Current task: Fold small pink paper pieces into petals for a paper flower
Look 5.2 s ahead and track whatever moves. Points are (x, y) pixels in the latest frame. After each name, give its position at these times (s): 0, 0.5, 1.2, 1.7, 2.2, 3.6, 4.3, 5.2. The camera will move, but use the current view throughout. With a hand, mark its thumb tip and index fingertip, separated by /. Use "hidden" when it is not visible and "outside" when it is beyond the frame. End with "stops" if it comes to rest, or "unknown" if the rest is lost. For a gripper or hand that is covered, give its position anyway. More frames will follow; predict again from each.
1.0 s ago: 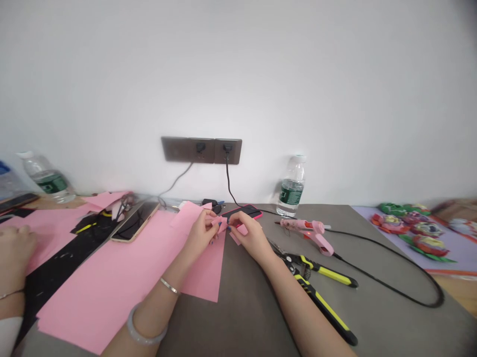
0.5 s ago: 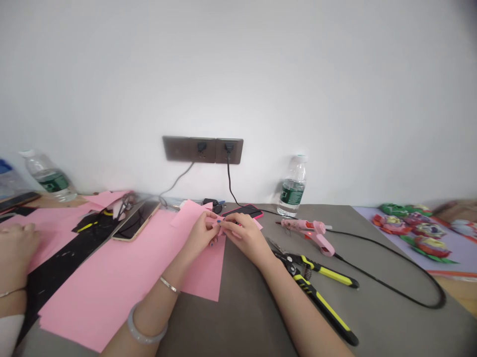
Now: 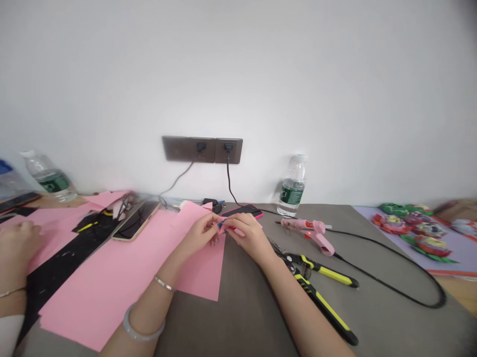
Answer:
left hand: (223, 224)/(223, 225) (225, 231)/(223, 235) (228, 242)/(225, 245) (228, 244)/(224, 247) (222, 240)/(220, 245) (223, 227)/(223, 216) (227, 221)/(225, 223) (225, 220)/(226, 222)
right hand: (227, 227)/(223, 229) (227, 227)/(230, 233) (228, 238)/(229, 243) (227, 240)/(229, 245) (226, 241)/(225, 244) (234, 224)/(232, 226) (232, 226)/(226, 228) (231, 221)/(235, 228)

